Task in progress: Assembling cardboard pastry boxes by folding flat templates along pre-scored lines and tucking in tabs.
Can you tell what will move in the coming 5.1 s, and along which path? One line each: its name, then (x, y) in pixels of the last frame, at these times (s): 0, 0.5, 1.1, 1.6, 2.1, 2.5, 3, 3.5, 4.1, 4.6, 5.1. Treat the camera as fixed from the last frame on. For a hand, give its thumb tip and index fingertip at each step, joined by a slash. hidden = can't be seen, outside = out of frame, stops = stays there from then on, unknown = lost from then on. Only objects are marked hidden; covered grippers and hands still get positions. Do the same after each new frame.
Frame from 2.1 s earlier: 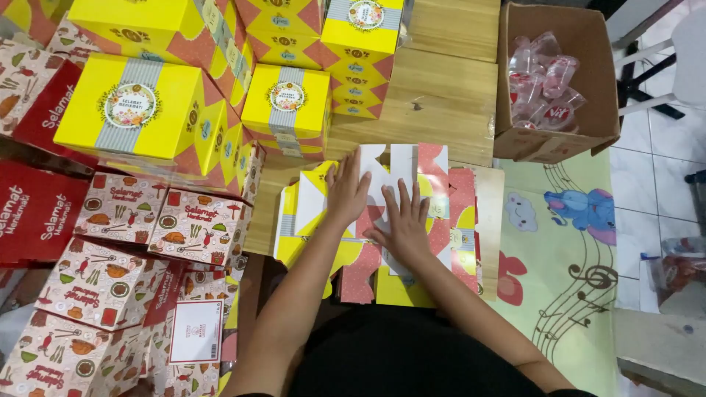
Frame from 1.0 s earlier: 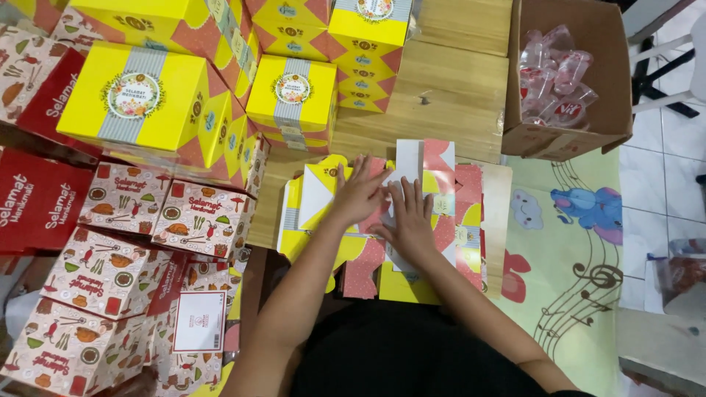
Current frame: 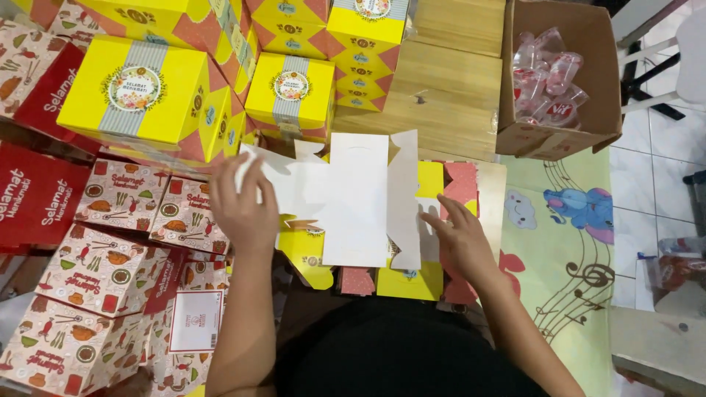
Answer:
left hand: (256, 171)/(261, 160) (354, 270)/(367, 243) (384, 214)/(397, 187) (413, 214)/(406, 184) (406, 218)/(389, 176) (379, 193)/(376, 160) (391, 157)/(386, 139) (385, 197)/(383, 184) (387, 193)/(381, 170) (378, 195)/(380, 170) (356, 222)/(373, 212)
right hand: (440, 227)/(418, 215) (423, 240)/(415, 236) (419, 219)/(429, 197) (417, 159)/(420, 135) (406, 199)/(400, 182) (387, 202)/(394, 180) (386, 200)/(394, 176) (398, 197)/(402, 174) (402, 198)/(412, 170) (402, 219)/(397, 205) (405, 217)/(393, 214)

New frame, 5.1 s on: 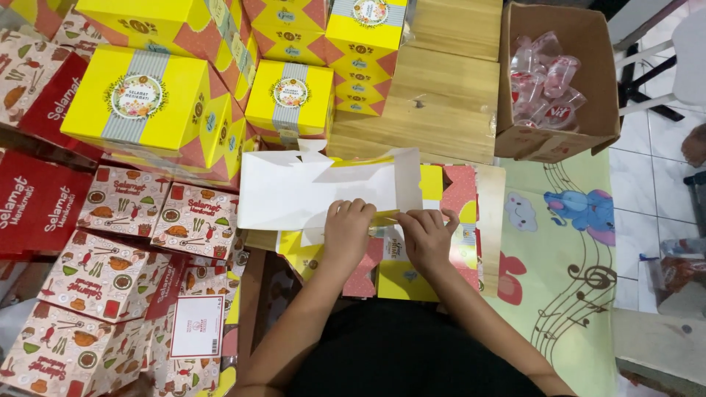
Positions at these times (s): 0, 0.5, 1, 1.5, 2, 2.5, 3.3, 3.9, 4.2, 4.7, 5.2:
yellow and pink cardboard pastry box: (338, 192) (339, 194) (337, 194) (337, 195) (336, 192) (348, 194) (377, 176) (379, 166) (387, 171) (387, 172) (382, 173)
left hand: (357, 224)/(373, 213) (361, 225)/(383, 207) (308, 250)/(316, 238) (347, 232)/(347, 228) (358, 228)/(357, 225) (394, 244)/(390, 212) (395, 244)/(382, 209) (353, 220)/(368, 207) (361, 221)/(369, 203) (357, 223)/(357, 222) (355, 215)/(357, 213)
right hand: (404, 217)/(393, 215) (393, 222)/(375, 216) (391, 222)/(391, 223) (385, 223)/(391, 226) (381, 226)/(384, 232) (386, 237)/(386, 232) (404, 243)/(401, 239) (397, 224)/(390, 209) (392, 208)/(400, 207) (379, 220)/(377, 212) (382, 223)/(374, 216)

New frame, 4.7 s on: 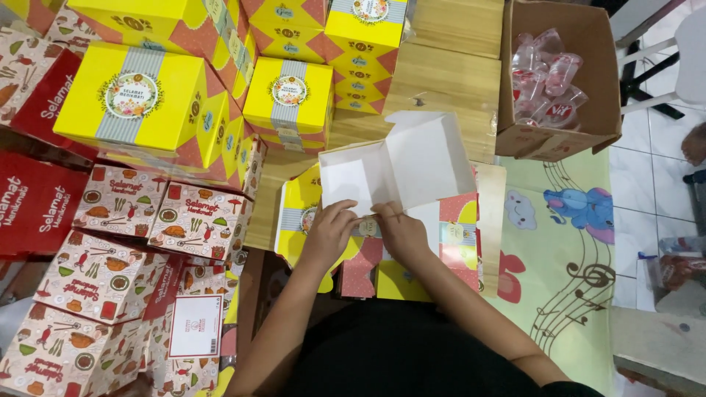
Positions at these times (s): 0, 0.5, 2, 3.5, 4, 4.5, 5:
yellow and pink cardboard pastry box: (386, 171) (382, 172) (372, 189) (373, 220) (377, 204) stops
left hand: (356, 222)/(356, 222) (354, 214)/(356, 212) (335, 201)/(313, 175) (353, 234)/(337, 194) (338, 224)/(342, 177) (335, 219)/(341, 183) (343, 237)/(344, 223)
right hand: (378, 219)/(376, 211) (381, 222)/(373, 215) (401, 217)/(406, 218) (406, 237)/(403, 205) (406, 215)/(408, 187) (402, 218)/(403, 190) (417, 227)/(416, 219)

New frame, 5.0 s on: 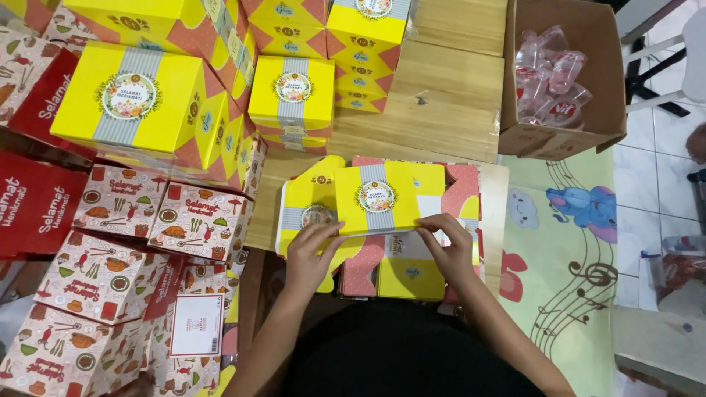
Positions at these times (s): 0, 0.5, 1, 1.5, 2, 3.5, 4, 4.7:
yellow and pink cardboard pastry box: (377, 200) (376, 201) (377, 202) (334, 125) (288, 78) (290, 77) (285, 76) (284, 70)
left hand: (344, 237)/(345, 224) (342, 239)/(348, 230) (347, 242)/(345, 231) (292, 169)/(292, 155) (304, 149)/(282, 114) (304, 108)/(298, 86) (306, 109)/(301, 87) (336, 115)/(315, 82)
right hand: (419, 227)/(417, 219) (415, 229)/(413, 224) (408, 233)/(415, 207) (372, 169)/(369, 149) (324, 116)/(323, 95) (337, 145)/(334, 116) (335, 153)/(328, 123) (395, 41)/(407, 9)

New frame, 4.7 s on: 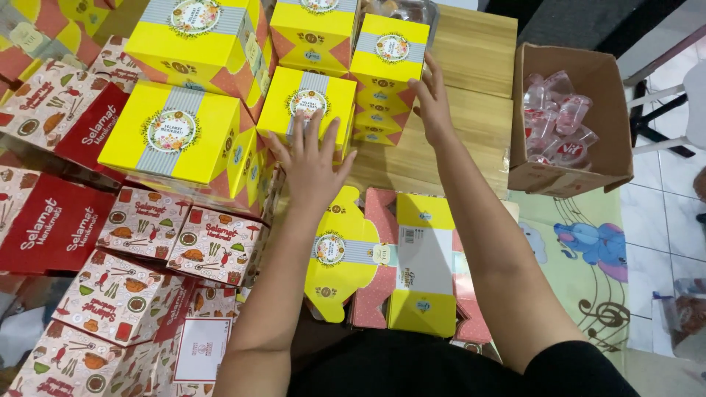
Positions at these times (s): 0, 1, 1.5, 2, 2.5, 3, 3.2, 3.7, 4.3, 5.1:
left hand: (355, 150)/(337, 119) (364, 43)/(336, 6) (358, 40)/(340, 6) (386, 104)/(402, 63) (430, 114)/(425, 81) (408, 146)/(374, 143) (391, 130)/(367, 135) (396, 120)/(372, 125) (380, 239)/(369, 203) (342, 268)/(308, 238)
right hand: (412, 82)/(425, 53) (427, 108)/(397, 105) (394, 143)/(420, 98) (395, 140)/(409, 100) (434, 80)/(433, 74) (428, 43)/(413, 53) (422, 56)/(411, 64) (422, 54)/(411, 56) (462, 194)/(464, 172) (469, 269)/(493, 247)

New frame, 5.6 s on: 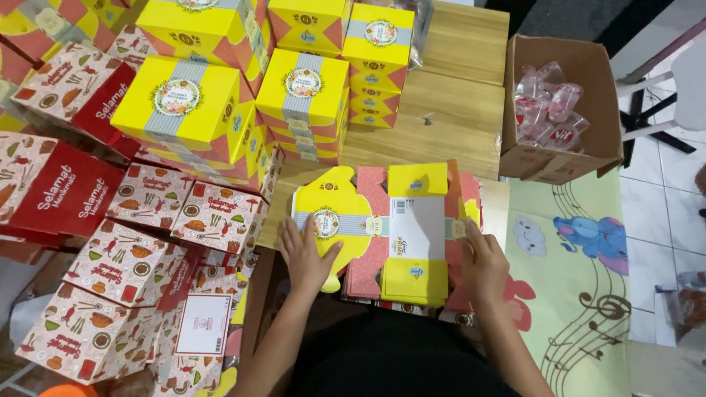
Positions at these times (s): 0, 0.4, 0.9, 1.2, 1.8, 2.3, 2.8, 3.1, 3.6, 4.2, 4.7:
flat yellow and pink box template: (387, 228) (388, 224) (408, 244) (390, 227) (388, 227) (386, 230) (387, 230) (387, 229) (393, 226) (384, 223) (379, 224)
left hand: (341, 243)/(311, 214) (312, 234)/(288, 214) (268, 221)/(268, 222) (283, 227)/(290, 216) (416, 270)/(403, 215) (417, 269)/(402, 216) (419, 267)/(403, 215) (414, 256)/(415, 213) (433, 237)/(437, 225) (373, 232)/(368, 209) (369, 236)/(368, 214)
right hand: (464, 240)/(468, 219) (480, 240)/(481, 227) (542, 243)/(542, 234) (510, 230)/(496, 214) (441, 242)/(443, 221) (408, 195)/(421, 175) (425, 220)/(418, 197) (437, 269)/(435, 244) (449, 238)/(460, 211) (379, 219)/(380, 198) (374, 182)/(383, 165)

